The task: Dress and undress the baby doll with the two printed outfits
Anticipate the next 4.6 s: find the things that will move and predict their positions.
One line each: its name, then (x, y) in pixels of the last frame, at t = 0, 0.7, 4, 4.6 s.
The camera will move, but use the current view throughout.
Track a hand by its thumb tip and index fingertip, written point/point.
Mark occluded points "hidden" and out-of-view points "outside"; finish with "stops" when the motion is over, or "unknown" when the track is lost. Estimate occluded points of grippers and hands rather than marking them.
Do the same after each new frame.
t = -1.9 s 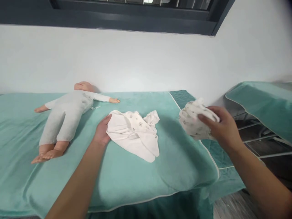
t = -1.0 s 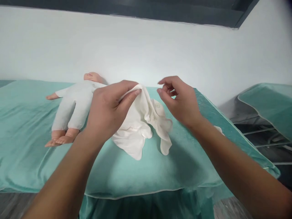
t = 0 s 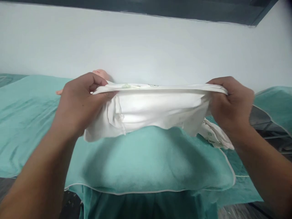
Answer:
white printed baby shirt: (153, 106) (146, 121) (152, 112) (147, 111)
left hand: (114, 91)/(111, 90) (140, 110)/(138, 106) (143, 117)/(144, 112) (171, 106)/(170, 104)
right hand: (218, 95)/(204, 89) (153, 109)/(158, 104) (190, 105)/(192, 100) unknown

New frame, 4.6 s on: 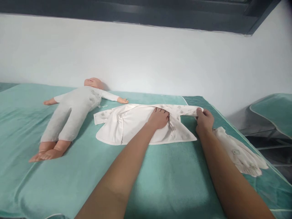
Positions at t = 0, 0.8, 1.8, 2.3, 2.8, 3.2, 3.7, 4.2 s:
white printed baby shirt: (142, 122) (146, 126) (151, 123) (154, 124) (156, 121) (155, 123) (156, 124) (151, 125)
left hand: (168, 117)/(168, 114) (126, 122)/(128, 115) (130, 136)/(133, 132) (110, 124)/(112, 121) (105, 116)/(109, 111) (130, 147)/(130, 134) (119, 141)/(118, 144) (103, 136)/(103, 131)

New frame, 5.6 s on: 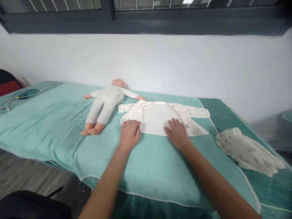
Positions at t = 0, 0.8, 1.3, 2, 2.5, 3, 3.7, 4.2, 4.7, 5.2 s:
white printed baby shirt: (159, 119) (155, 121) (155, 121) (155, 121) (155, 121) (131, 119) (148, 121) (146, 122) (148, 120) (142, 115)
baby doll: (109, 99) (109, 99) (109, 99) (110, 96) (160, 109) (162, 117) (173, 116) (171, 117) (170, 116) (162, 113)
left hand: (137, 126)/(140, 125) (137, 123)/(138, 127) (95, 106)/(93, 101) (98, 91)/(105, 95) (154, 111)/(151, 108) (145, 110)/(147, 110) (136, 106)/(137, 105) (139, 103)/(138, 104) (139, 104)/(138, 104) (149, 100)/(151, 99)
right hand: (167, 127)/(169, 122) (179, 131)/(183, 137) (125, 93)/(130, 89) (116, 78)/(126, 79) (162, 88)/(167, 86) (139, 102)/(140, 99) (142, 103)/(146, 102) (141, 105)/(144, 104) (183, 103)/(184, 103) (176, 104)/(177, 100)

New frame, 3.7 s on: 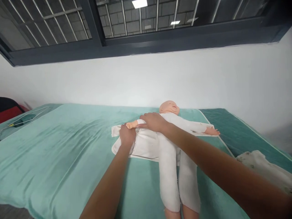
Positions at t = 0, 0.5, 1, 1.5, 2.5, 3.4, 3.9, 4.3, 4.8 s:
white printed baby shirt: (147, 144) (145, 146) (147, 144) (138, 141) (151, 132) (186, 148) (186, 146) (195, 140) (190, 139)
baby doll: (176, 140) (173, 139) (172, 138) (162, 135) (160, 136) (156, 137) (154, 137) (153, 136) (155, 136)
left hand: (133, 127)/(133, 126) (135, 125)/(134, 126) (135, 125)/(135, 125) (145, 121)/(147, 120) (166, 149)/(168, 151) (182, 120)/(186, 116) (178, 122)/(182, 121) (178, 126)/(178, 121) (172, 118)/(176, 118)
right hand: (137, 126)/(143, 123) (137, 126)/(141, 124) (185, 122)/(186, 121) (177, 125)/(178, 118) (171, 131)/(171, 121) (177, 128)/(172, 124) (193, 122)/(190, 126) (201, 115)/(187, 116) (183, 136)/(174, 118)

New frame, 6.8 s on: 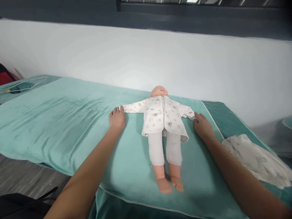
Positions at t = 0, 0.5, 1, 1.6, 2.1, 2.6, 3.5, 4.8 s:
white printed baby shirt: (163, 116) (177, 112) (192, 112) (201, 111) (206, 110) hidden hidden hidden
white printed baby pants: (255, 159) (255, 159) (255, 159) (255, 159) (255, 159) (255, 159) (255, 159) (178, 153)
baby doll: (163, 124) (163, 124) (163, 124) (169, 120) (170, 120) (173, 120) stops
left hand: (120, 115)/(121, 106) (123, 113)/(125, 105) (149, 114)/(147, 110) (154, 109)/(156, 108) (153, 109)/(153, 109) (147, 118)/(146, 116) unknown
right hand: (196, 120)/(195, 112) (195, 114)/(193, 107) (181, 110)/(176, 109) (180, 110)/(181, 118) (190, 110)/(185, 110) (196, 120)/(198, 118) (215, 135)/(215, 134) (253, 130)/(229, 99)

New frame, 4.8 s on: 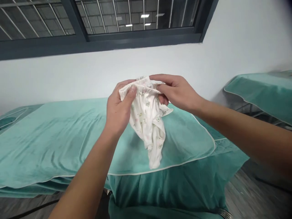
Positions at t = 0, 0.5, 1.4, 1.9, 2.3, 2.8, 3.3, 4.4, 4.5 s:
white printed baby pants: (147, 116) (136, 112) (143, 122) (148, 124) (149, 126) (147, 130) (146, 125) (151, 149) (151, 149)
left hand: (140, 91)/(137, 87) (123, 73)/(125, 71) (145, 93)/(144, 101) (148, 109)/(149, 109) (153, 116)/(145, 122) (144, 101)/(154, 107) (150, 111)/(152, 109) (161, 132)/(161, 133) (161, 131)/(162, 132)
right hand: (154, 88)/(147, 81) (153, 94)/(149, 96) (149, 115)/(151, 115) (152, 107)/(147, 113) (148, 97)/(145, 106) (146, 101)/(143, 105) (151, 113)/(143, 115) (160, 135)/(158, 133) (161, 134)/(158, 132)

